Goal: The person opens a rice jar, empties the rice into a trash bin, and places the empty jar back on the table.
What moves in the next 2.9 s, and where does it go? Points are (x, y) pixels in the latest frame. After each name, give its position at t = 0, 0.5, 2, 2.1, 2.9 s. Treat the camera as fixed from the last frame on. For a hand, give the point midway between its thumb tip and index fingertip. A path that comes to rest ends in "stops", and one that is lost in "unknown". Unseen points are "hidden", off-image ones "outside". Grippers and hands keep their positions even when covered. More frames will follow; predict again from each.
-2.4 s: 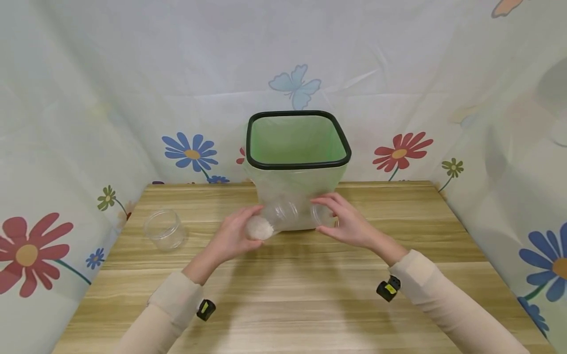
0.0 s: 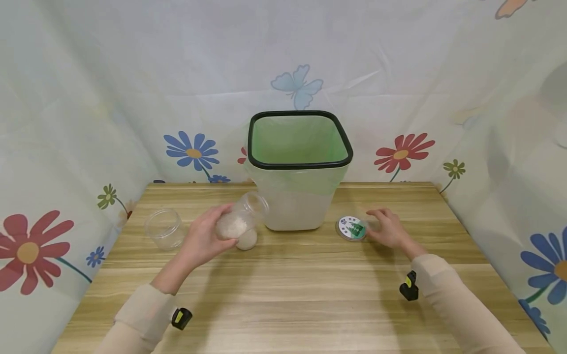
tall clear plastic jar: (243, 216) (239, 216) (222, 207) (221, 204) (215, 185)
left hand: (242, 221) (237, 221) (222, 213) (221, 211) (214, 192)
right hand: (370, 220) (374, 224) (372, 217) (372, 214) (366, 184)

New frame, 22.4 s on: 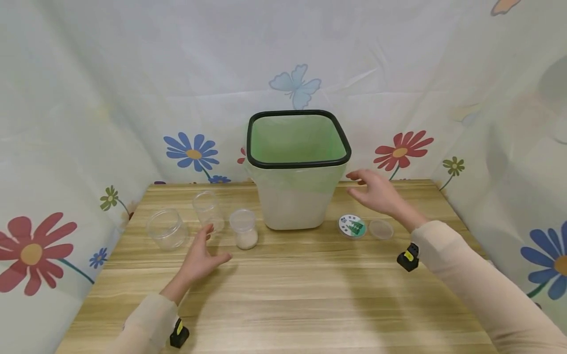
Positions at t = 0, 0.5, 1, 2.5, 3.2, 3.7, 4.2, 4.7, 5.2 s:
small lidded jar of rice: (245, 228) (245, 228) (244, 228) (248, 227) (255, 226) (265, 227) (273, 225) (280, 222) (285, 221)
left hand: (227, 237) (240, 237) (246, 231) (255, 231) (258, 231) (266, 231) (272, 229) (278, 226) (282, 224)
right hand: (350, 183) (344, 195) (335, 201) (319, 212) (309, 211) (305, 210) (299, 210) stops

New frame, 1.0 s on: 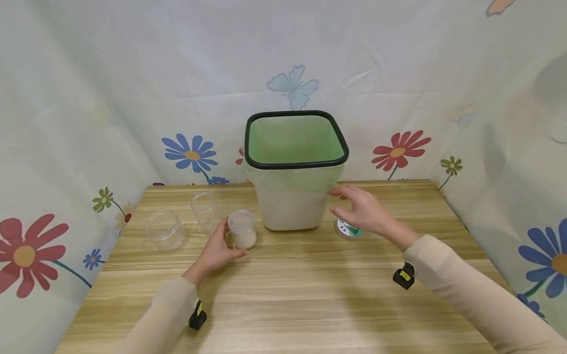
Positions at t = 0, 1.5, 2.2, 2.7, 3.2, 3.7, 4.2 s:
small lidded jar of rice: (243, 229) (247, 228) (253, 227) (264, 227) (271, 225) (279, 222) (283, 221)
left hand: (245, 232) (254, 232) (257, 232) (265, 231) (270, 230) (276, 226) (280, 224)
right hand: (334, 201) (317, 212) (307, 211) (303, 210) (297, 210) stops

